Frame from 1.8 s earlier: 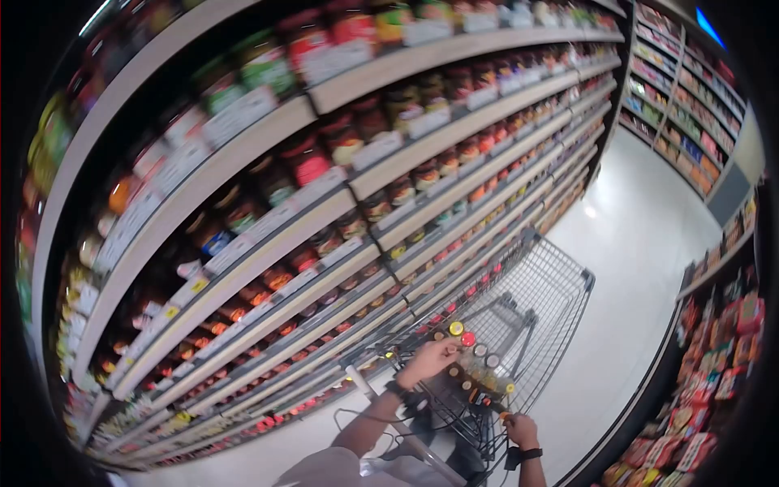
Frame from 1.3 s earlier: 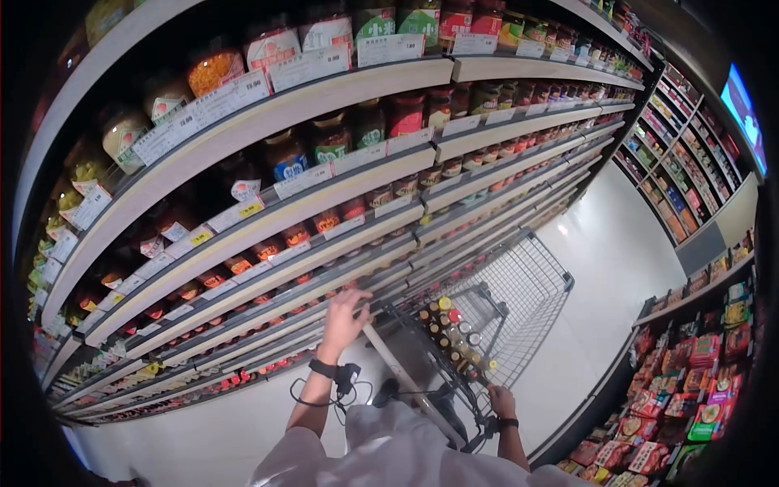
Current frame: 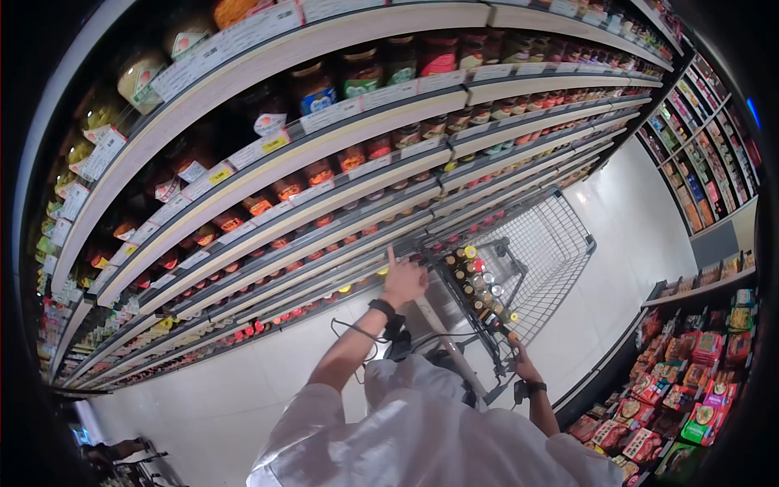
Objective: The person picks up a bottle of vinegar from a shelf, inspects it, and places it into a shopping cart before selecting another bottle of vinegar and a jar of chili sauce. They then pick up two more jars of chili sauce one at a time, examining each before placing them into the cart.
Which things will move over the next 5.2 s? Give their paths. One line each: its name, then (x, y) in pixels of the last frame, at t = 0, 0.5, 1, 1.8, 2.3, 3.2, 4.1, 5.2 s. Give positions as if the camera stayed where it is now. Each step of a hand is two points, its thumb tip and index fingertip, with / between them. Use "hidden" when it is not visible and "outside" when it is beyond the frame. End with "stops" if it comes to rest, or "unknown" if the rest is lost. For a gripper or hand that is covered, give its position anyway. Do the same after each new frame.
metal shopping cart: (502, 282) (508, 276) (512, 275) (516, 269) (546, 272) stops
green-label chili sauce jar with gold lid: (360, 73) (360, 73) (358, 72) (370, 68) (490, 192) (593, 361) (588, 363) (587, 359)
left hand: (423, 282)/(420, 281) (370, 76)/(377, 58) (364, 60)/(350, 34) (382, 81)/(388, 50) (504, 196)/(500, 166) (567, 398)/(608, 336) (565, 386)/(598, 316) (563, 372)/(595, 329)
right hand: (510, 367)/(511, 340) (520, 357)/(519, 333) (519, 357)/(519, 334) (518, 356)/(518, 335) (551, 346)/(555, 330) (589, 377)/(635, 344) stops

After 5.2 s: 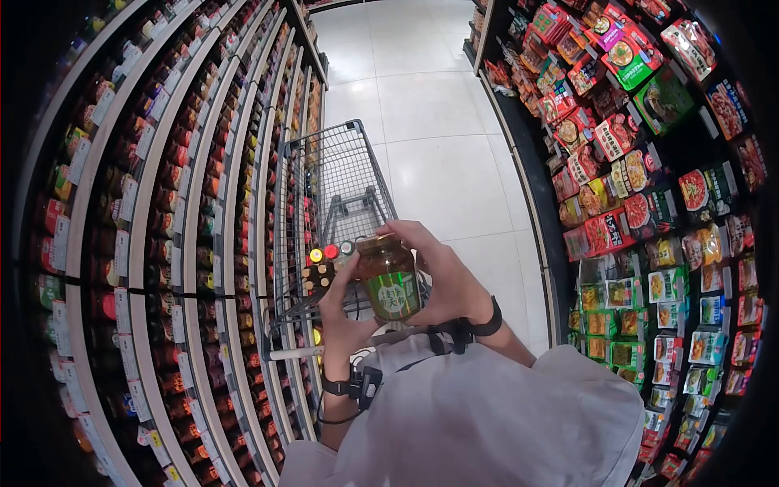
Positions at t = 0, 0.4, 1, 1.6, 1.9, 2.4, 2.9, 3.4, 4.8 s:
green-label chili sauce jar with gold lid: (389, 279) (390, 281) (380, 291) (388, 281) (390, 280) (391, 285) (394, 283) (394, 283) (398, 299)
left hand: (393, 310)/(357, 255) (398, 306)/(352, 254) (413, 321)/(345, 243) (413, 311)/(361, 260) (413, 315)/(369, 261) (423, 322)/(368, 271) (421, 319)/(377, 273) (422, 321)/(378, 273) (372, 292)/(411, 280)
right hand: (397, 314)/(388, 224) (397, 317)/(391, 226) (405, 328)/(391, 231) (403, 325)/(389, 222) (407, 326)/(394, 224) (422, 340)/(408, 222) (415, 330)/(412, 221) (415, 330)/(411, 221) (410, 271)/(396, 260)

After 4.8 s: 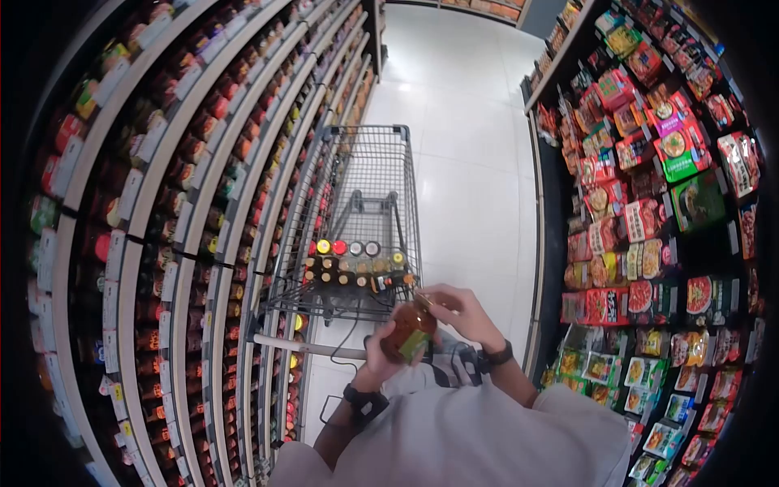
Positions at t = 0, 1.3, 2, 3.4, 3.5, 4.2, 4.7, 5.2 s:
metal shopping cart: (357, 237) (357, 237) (341, 219) (351, 232) (348, 233) (366, 217) (385, 197) (394, 182)
green-label chili sauce jar with gold lid: (410, 331) (418, 225) (414, 266) (401, 224) stops
left hand: (387, 318)/(427, 315) (339, 341)/(305, 349) (333, 348)/(325, 349) (334, 338)/(301, 346) (334, 338)/(300, 347) (347, 315)/(312, 328) (377, 275)/(370, 266) (391, 249)/(393, 253)
right hand: (430, 308)/(419, 293) (377, 238)/(389, 221) (380, 237)/(383, 233) (415, 278)/(417, 275) (416, 279)/(416, 275) (420, 258)/(425, 255) (438, 228)/(434, 227) (449, 216)/(445, 213)

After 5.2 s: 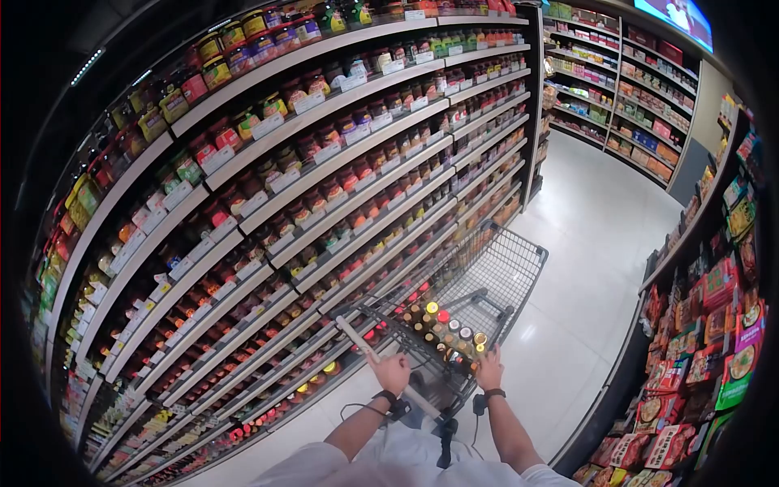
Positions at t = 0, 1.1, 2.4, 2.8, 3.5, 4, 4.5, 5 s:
metal shopping cart: (456, 313) (477, 283) (496, 251) (495, 231) (496, 228) (493, 233) (490, 179) (490, 179)
red-label chili sauce jar with red lid: (329, 134) (329, 134) (329, 134) (329, 134) (324, 143) (333, 137) (410, 172) (496, 174)
left hand: (404, 360)/(405, 364) (409, 308)/(406, 308) (438, 270)/(437, 270) (357, 159)/(357, 151) (335, 130)/(318, 130) (343, 139)/(337, 118) (413, 143)/(411, 138) (467, 168)/(469, 161)
right hand: (478, 364)/(476, 360) (508, 345)/(519, 338) (525, 302)/(538, 296) (491, 285)/(495, 274) (475, 291)/(483, 293) (471, 294)/(477, 294) (465, 210)/(468, 183) (492, 173)/(519, 140)

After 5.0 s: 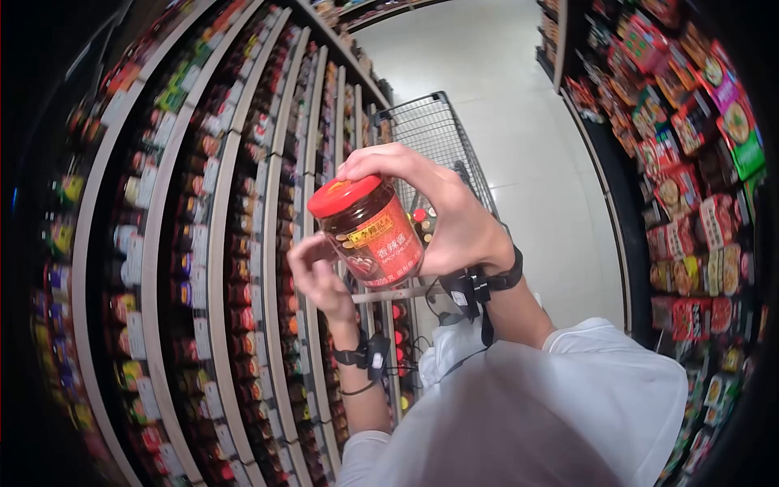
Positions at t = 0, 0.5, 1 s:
red-label chili sauce jar with red lid: (368, 231) (433, 189) (447, 186)
left hand: (324, 259)/(315, 230) (394, 286)/(389, 290) (389, 283)/(388, 283)
right hand: (369, 272)/(352, 175) (427, 220)/(439, 130) (437, 221)/(462, 128)

